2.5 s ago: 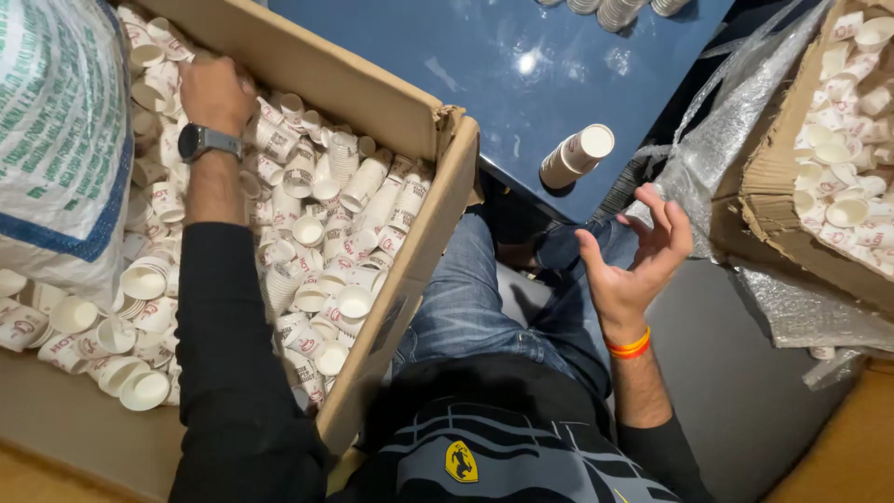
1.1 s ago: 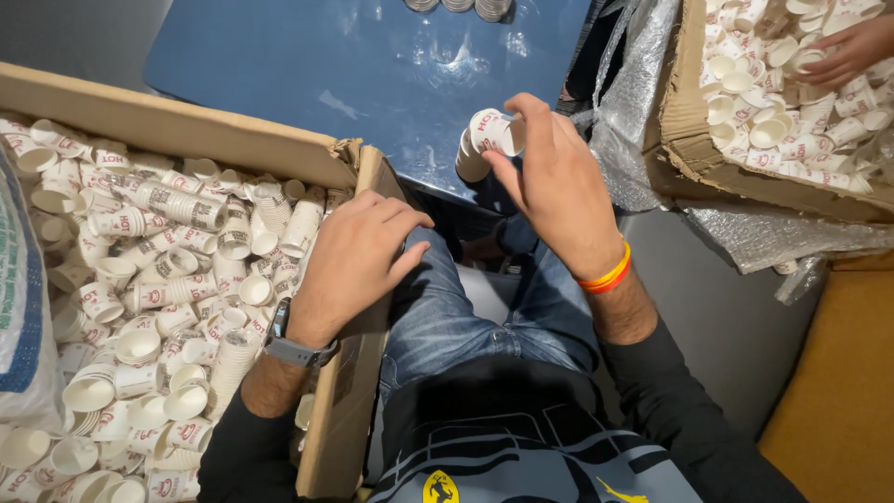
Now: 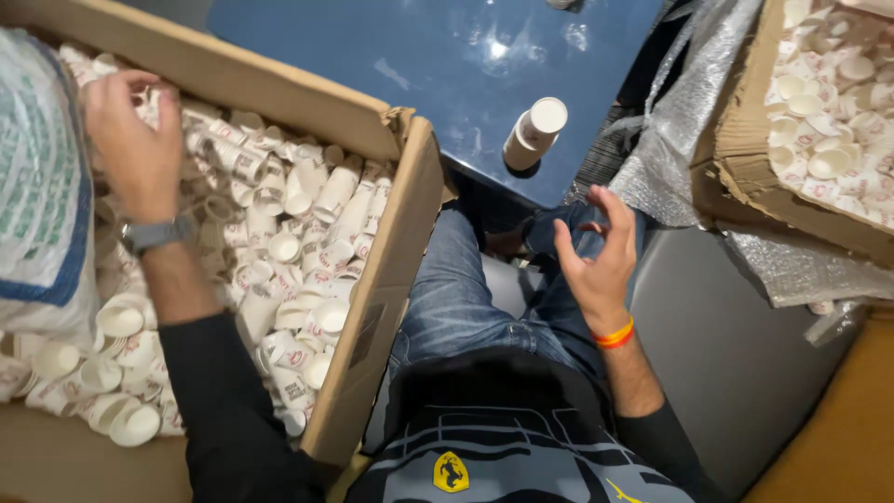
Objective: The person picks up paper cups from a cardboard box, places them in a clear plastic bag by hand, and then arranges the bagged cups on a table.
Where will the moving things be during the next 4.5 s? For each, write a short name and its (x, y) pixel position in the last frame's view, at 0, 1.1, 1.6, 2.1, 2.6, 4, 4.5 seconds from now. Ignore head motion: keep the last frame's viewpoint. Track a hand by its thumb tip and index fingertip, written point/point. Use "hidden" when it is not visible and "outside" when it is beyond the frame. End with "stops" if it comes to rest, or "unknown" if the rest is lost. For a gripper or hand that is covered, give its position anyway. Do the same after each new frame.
short stack of paper cups: hidden (101, 113) (106, 123) (115, 56) (477, 208) (449, 190) (449, 187)
white paper cup: hidden hidden hidden hidden (527, 194) (594, 115) (533, 110)
left hand: (166, 95)/(148, 85) (136, 141)/(106, 120) (127, 117)/(79, 125) (147, 109)/(103, 62) (458, 247)/(456, 178) (448, 221)/(458, 159) (452, 220)/(455, 159)
right hand: (558, 223)/(601, 188) (560, 247)/(572, 231) (569, 246)/(580, 233) (570, 235)/(585, 226) (517, 218)/(557, 180) (576, 134)/(612, 113) (508, 146)/(533, 104)

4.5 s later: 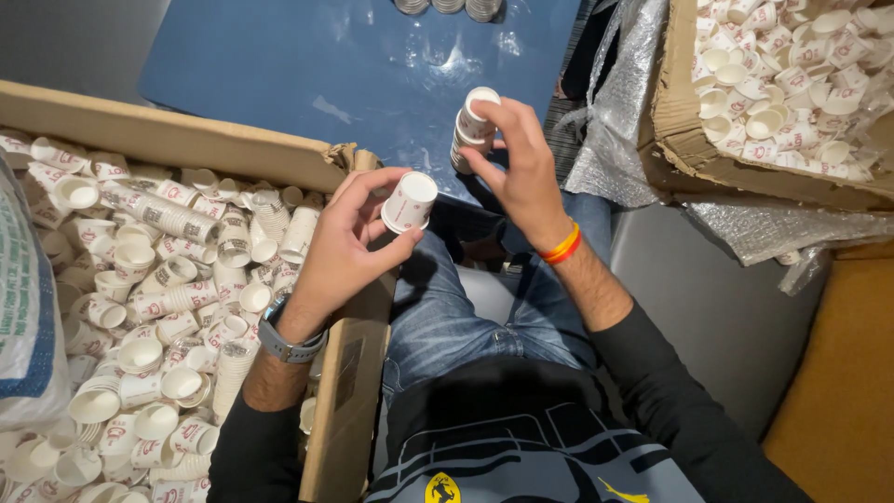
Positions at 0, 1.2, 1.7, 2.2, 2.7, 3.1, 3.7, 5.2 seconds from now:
tall stack of paper cups: (472, 137) (472, 137) (472, 137) (472, 137) (472, 137) (472, 137) (472, 137) (480, 155)
short stack of paper cups: (409, 203) (418, 207) (426, 214) (430, 221) (432, 221) (423, 217) (422, 215) (404, 104)
white paper cup: (479, 112) (499, 137) (503, 133) (503, 133) hidden hidden hidden hidden
white paper cup: hidden hidden hidden hidden (512, 115) (503, 138) hidden hidden
left hand: (418, 235)/(410, 174) (427, 239)/(417, 176) (433, 245)/(419, 176) (431, 253)/(422, 183) (432, 247)/(432, 197) (430, 243)/(430, 187) (435, 240)/(424, 189) (230, 275)/(208, 263)
right hand: (463, 151)/(478, 107) (473, 176)/(515, 125) (440, 252)/(454, 197) (436, 247)/(444, 202) (501, 132)/(531, 100) (492, 160)/(515, 135) (483, 162)/(509, 132) (454, 191)/(497, 148)

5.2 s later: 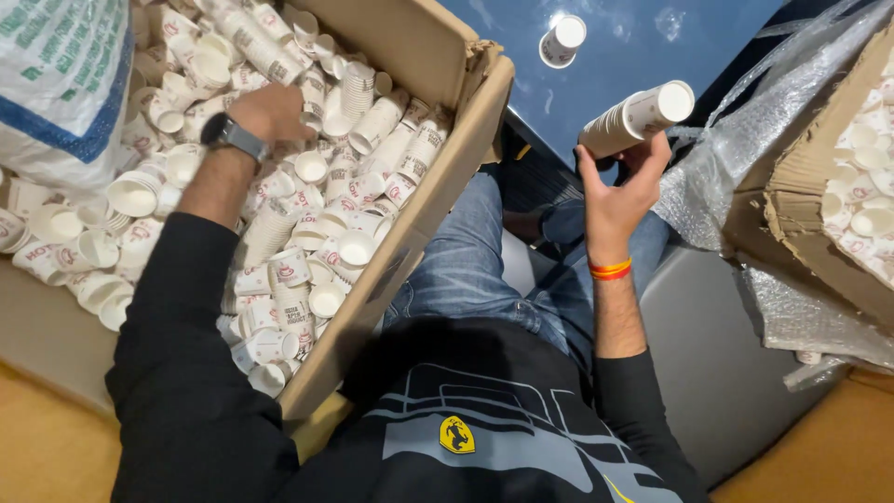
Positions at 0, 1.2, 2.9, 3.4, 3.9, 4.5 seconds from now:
tall stack of paper cups: (631, 122) (703, 127) stops
clear plastic bag: hidden hidden hidden hidden outside (628, 288)
left hand: (309, 140)/(293, 119) (341, 141)/(327, 126) unknown
right hand: (581, 148)/(655, 121) (563, 436)/(559, 442) (606, 276)/(612, 269) (590, 305)/(595, 301) (618, 302)/(624, 293) (609, 321)/(647, 281)

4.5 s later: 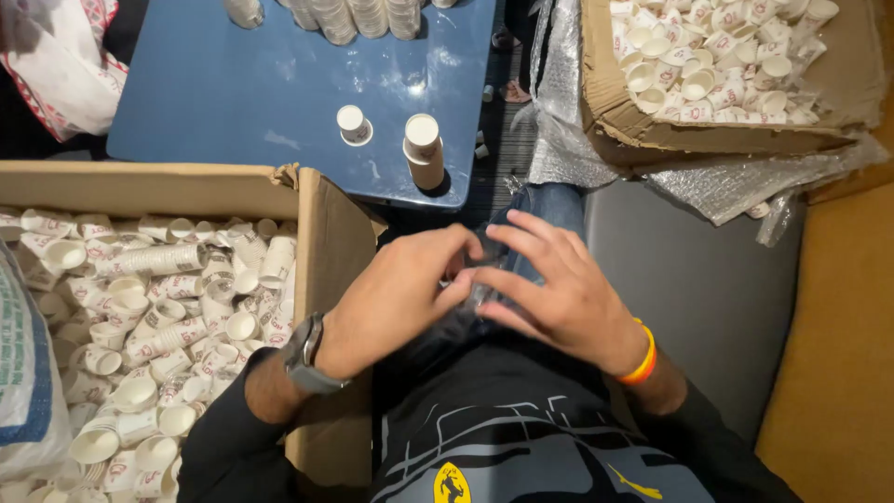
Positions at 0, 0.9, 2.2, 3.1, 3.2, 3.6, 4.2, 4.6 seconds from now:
tall stack of paper cups: (425, 152) (425, 152) (425, 152) (425, 152) (425, 152) (426, 148) (447, 275) (410, 221)
clear plastic bag: (472, 284) (459, 216) (447, 210) (399, 77) (412, 77) (416, 120) (439, 288) (412, 228)
left hand: (473, 277)/(471, 251) (462, 259)/(464, 207) (460, 267)/(434, 150) (392, 125)/(386, 114) (398, 124)/(398, 124) (406, 169)/(412, 144) (423, 167)/(409, 145) (431, 147)/(401, 151)
right hand: (480, 318)/(475, 272) (476, 255)/(462, 197) (458, 213)/(466, 197) (448, 109)/(449, 124) (449, 120)/(450, 131) (449, 148)/(451, 154) (461, 171)/(463, 161) (440, 172)/(452, 163)

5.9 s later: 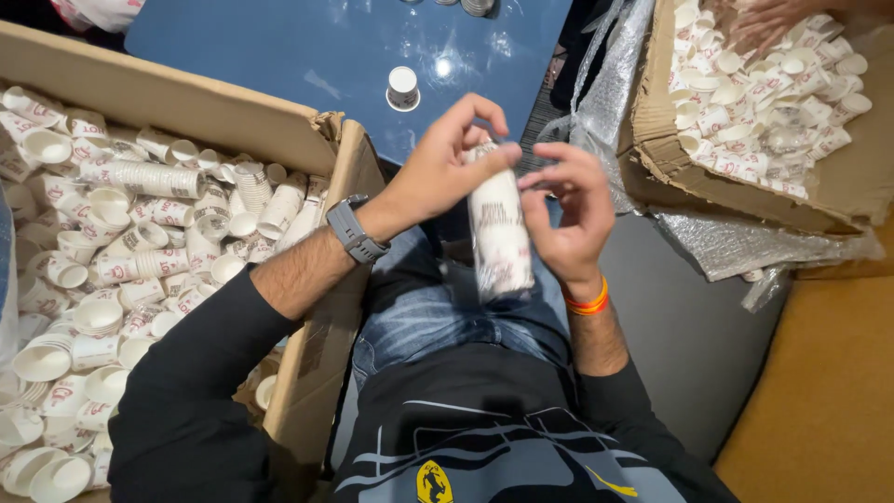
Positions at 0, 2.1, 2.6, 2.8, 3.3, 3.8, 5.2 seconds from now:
tall stack of paper cups: (497, 224) (447, 21) stops
clear plastic bag: (497, 224) (447, 21) stops
bunch of clear plastic bags: hidden hidden hidden hidden (168, 222) (142, 193) (89, 183)
right hand: (531, 181)/(568, 157) (463, 107)/(468, 95) (457, 108)/(462, 95) (452, 108)/(458, 97) (450, 118)/(453, 106) stops

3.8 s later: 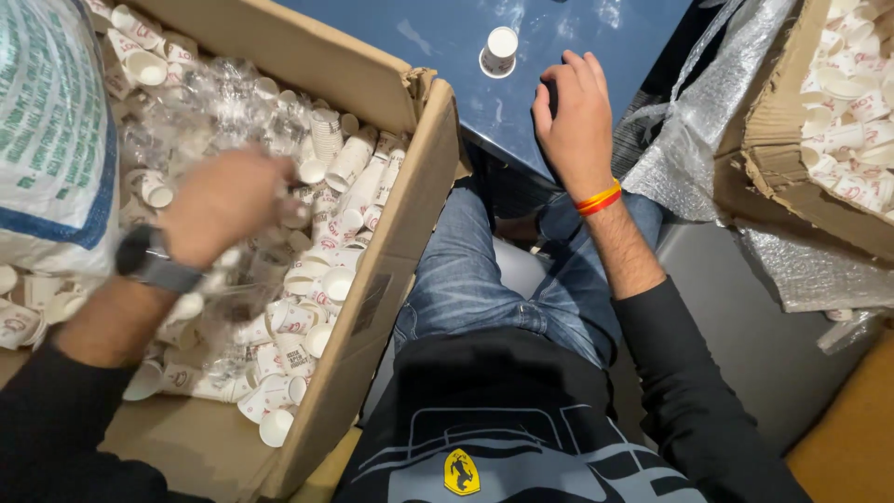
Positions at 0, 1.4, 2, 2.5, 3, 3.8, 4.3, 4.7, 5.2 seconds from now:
bunch of clear plastic bags: (210, 119) (159, 99) (169, 106) (300, 67) (440, 26) stops
few nested paper cups: hidden hidden hidden hidden hidden (252, 237) (304, 179) (361, 228) (352, 213)
white paper cup: hidden hidden hidden hidden hidden hidden hidden (395, 229) (524, 131)
left hand: (295, 214)/(289, 188) (257, 150)/(222, 145) (194, 153)/(184, 142) unknown
right hand: (542, 88)/(549, 78) (538, 89)/(545, 79) (529, 89)/(537, 78) (544, 93)/(552, 83) (548, 94)/(556, 82) (534, 90)/(542, 80) (515, 131)/(531, 110) (390, 252)/(386, 228) (509, 139)/(519, 102)

